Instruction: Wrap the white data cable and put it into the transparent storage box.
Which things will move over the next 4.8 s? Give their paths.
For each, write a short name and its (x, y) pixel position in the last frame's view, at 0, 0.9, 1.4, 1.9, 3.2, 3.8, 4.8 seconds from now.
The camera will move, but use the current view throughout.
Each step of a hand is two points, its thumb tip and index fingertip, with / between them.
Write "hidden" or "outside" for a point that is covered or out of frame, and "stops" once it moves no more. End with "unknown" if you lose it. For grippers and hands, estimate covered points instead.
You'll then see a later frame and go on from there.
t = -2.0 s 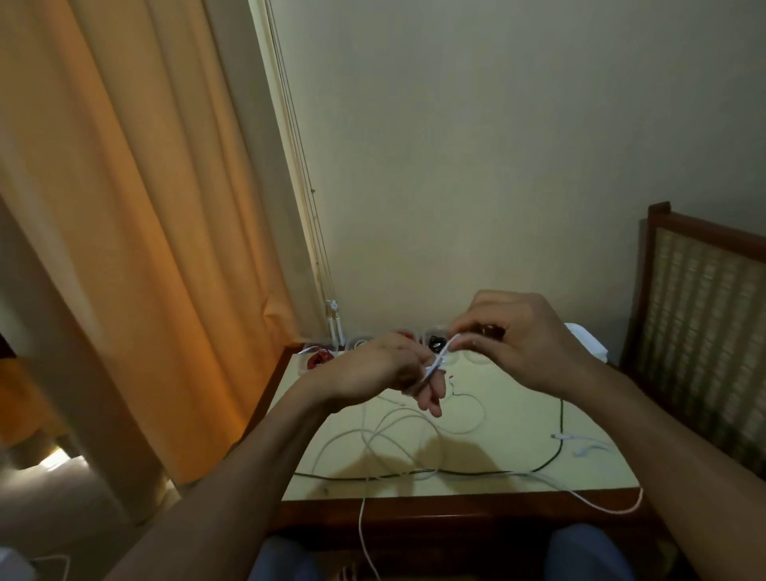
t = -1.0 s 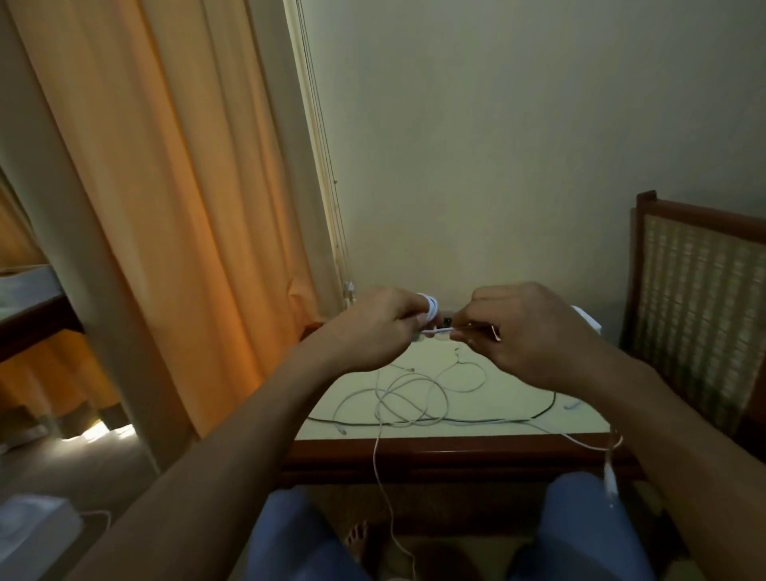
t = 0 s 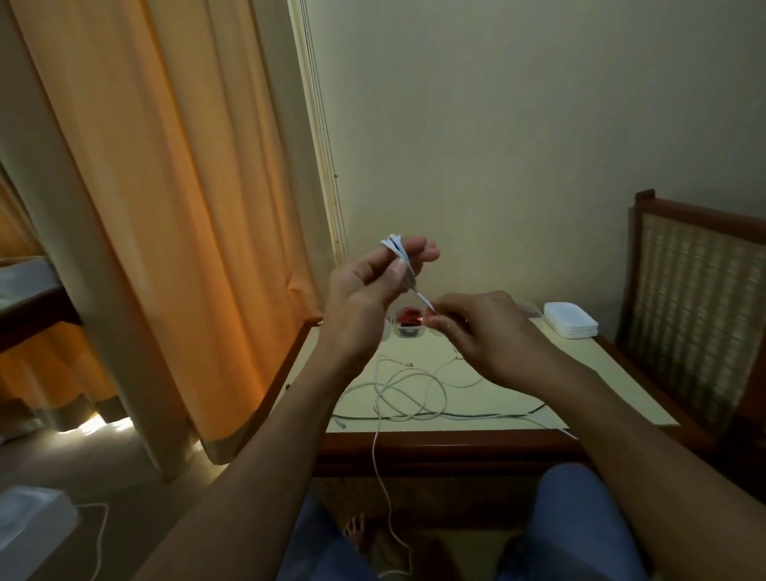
white data cable: (399, 256) (444, 318) (438, 327) (447, 338) (457, 341) (440, 338) (446, 337)
left hand: (392, 265)/(415, 245) (442, 324)/(461, 340) (433, 324)/(444, 334) (438, 320)/(446, 326) (440, 321)/(457, 323) (425, 331)/(433, 337) (427, 329)/(438, 335)
right hand: (425, 316)/(426, 325) (457, 324)/(432, 294) (451, 332)/(438, 328) (463, 324)/(451, 308) (484, 323)/(445, 334) (475, 338)/(465, 346) (497, 333)/(486, 329)

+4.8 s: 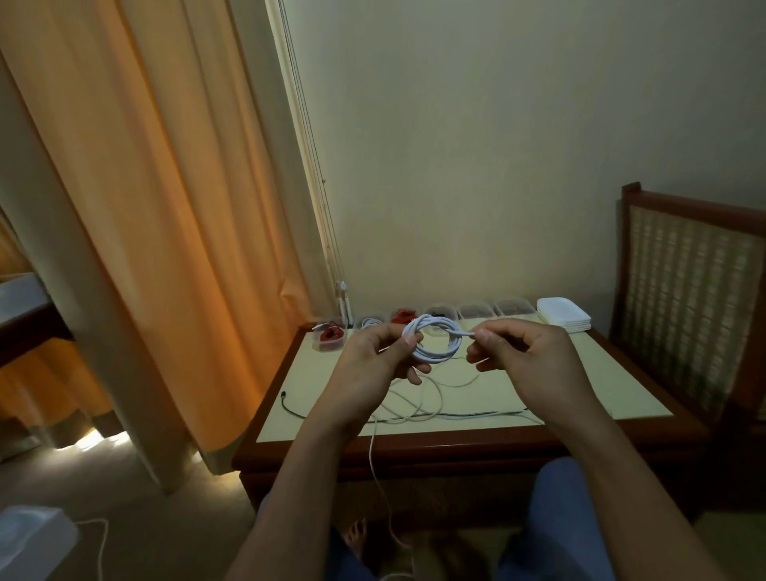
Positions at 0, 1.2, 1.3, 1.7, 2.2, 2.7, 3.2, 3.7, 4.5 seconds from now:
white data cable: (432, 339) (441, 293) (442, 295) (441, 315) (437, 319) (435, 311) stops
long white data cable: (407, 405) (407, 405) (407, 405) (407, 405) (407, 405) (407, 405) (420, 387) (406, 293) (373, 173)
thin white data cable: (455, 383) (455, 383) (455, 383) (455, 383) (455, 383) (455, 383) (455, 383) (407, 346) (389, 227)
left hand: (413, 332)/(424, 337) (433, 296)/(432, 298) (433, 298)/(431, 302) (434, 309)/(423, 312) (429, 315)/(426, 316) (415, 342)/(410, 344) (402, 357)/(396, 360) (382, 284)/(382, 285) (370, 152)/(370, 149)
right hand: (482, 333)/(471, 329) (454, 292)/(452, 292) (453, 294)/(452, 295) (451, 313)/(448, 316) (444, 317)/(449, 323) (440, 326)/(437, 327) (431, 369)/(429, 371) (444, 276)/(442, 280) (458, 214)/(454, 217)

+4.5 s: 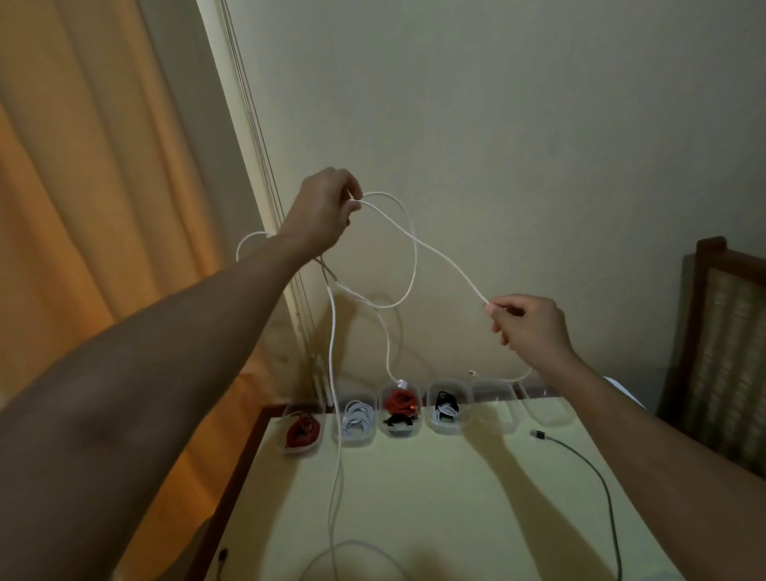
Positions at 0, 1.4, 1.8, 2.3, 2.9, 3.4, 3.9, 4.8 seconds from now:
long white data cable: (359, 228) (306, 309) (299, 317) (393, 278) (417, 278) (399, 265) (397, 244) (407, 337)
thin white data cable: (383, 305) (398, 321) (400, 365) (392, 472) (436, 366) (446, 385) (398, 458) (415, 488)
left hand: (353, 204)/(355, 198) (267, 250)/(276, 255) (304, 263)/(309, 268) (377, 261)/(381, 270) (329, 326)/(329, 341) (288, 259)/(289, 266) (379, 232)/(378, 238) (407, 324)/(413, 347)
right hand: (492, 304)/(486, 308) (512, 349)/(518, 364) (505, 392)/(520, 405) (403, 287)/(395, 277) (513, 227)/(502, 235) (500, 264)/(499, 270) (399, 260)/(393, 274) (411, 336)/(405, 340)

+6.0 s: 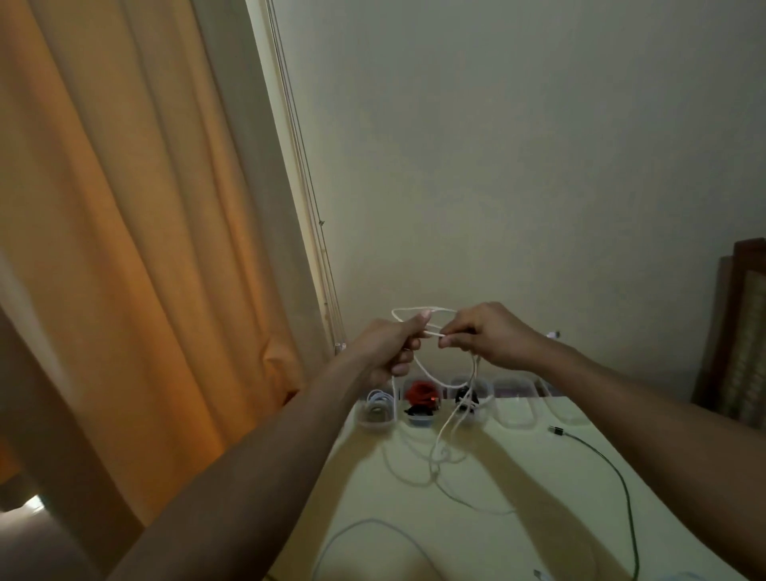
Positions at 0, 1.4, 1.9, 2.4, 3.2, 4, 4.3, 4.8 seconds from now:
long white data cable: (437, 335) (404, 364) (453, 360) (513, 405) outside outside outside outside
thin white data cable: (445, 461) (457, 502) stops
left hand: (428, 314)/(429, 337) (388, 310)/(402, 320) (410, 311)/(421, 309) (374, 488)/(396, 537) outside outside outside outside
right hand: (442, 344)/(441, 344) (434, 313)/(439, 309) (435, 324)/(421, 334) (605, 385)/(586, 370) outside outside outside outside

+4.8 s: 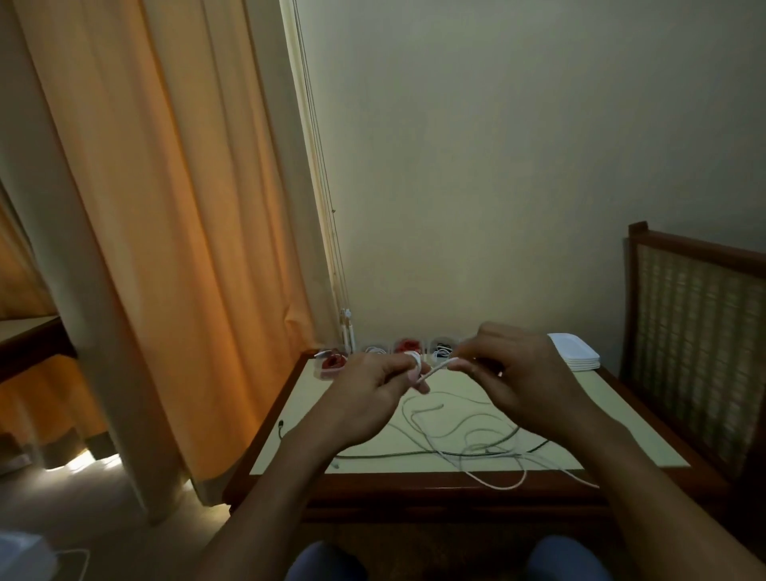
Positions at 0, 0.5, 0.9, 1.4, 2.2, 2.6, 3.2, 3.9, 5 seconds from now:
long white data cable: (421, 369) (426, 357) (394, 316) (422, 376) (392, 344) (391, 340) (439, 423) (373, 353) (376, 354)
left hand: (413, 364)/(429, 380) (413, 353)/(446, 369) (378, 305)/(410, 291) (414, 379)/(441, 392) (381, 348)/(413, 321) (384, 340)/(413, 320) (423, 417)/(467, 432) (372, 362)/(390, 324) (377, 367)/(408, 324)
right hand: (452, 360)/(450, 359) (439, 316)/(432, 310) (420, 356)/(407, 364) (436, 378)/(431, 372) (411, 387)/(399, 392) (435, 403)/(436, 418) (465, 368)/(459, 357) (436, 422)/(434, 438) (438, 412)/(426, 404)

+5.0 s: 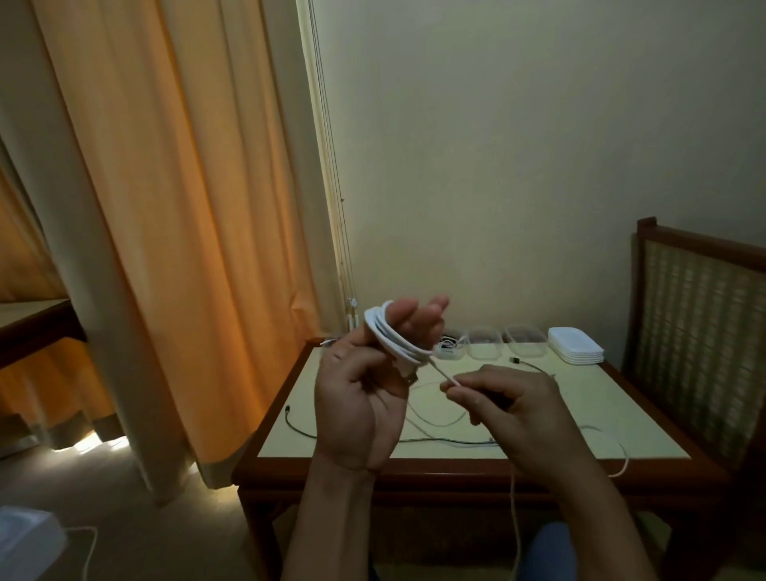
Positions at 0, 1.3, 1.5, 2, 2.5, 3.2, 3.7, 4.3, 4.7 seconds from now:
long white data cable: (395, 335) (450, 405) (431, 375) (411, 351) (458, 416) (449, 375) (467, 374) (468, 390) (392, 347)
left hand: (398, 347)/(430, 305) (437, 368)/(479, 398) (370, 327)/(465, 349) (347, 322)/(433, 329) (431, 353)/(487, 415) (449, 358)/(479, 382) (457, 359)/(487, 370) (456, 379)/(467, 361) (374, 339)/(392, 334)
right hand: (453, 394)/(441, 385) (465, 363)/(453, 351) (462, 390)/(450, 400) (457, 427)/(451, 427) (484, 367)/(476, 360) (458, 370)/(441, 372) (480, 372)/(463, 354) (485, 375)/(474, 363) (476, 406)/(460, 400)

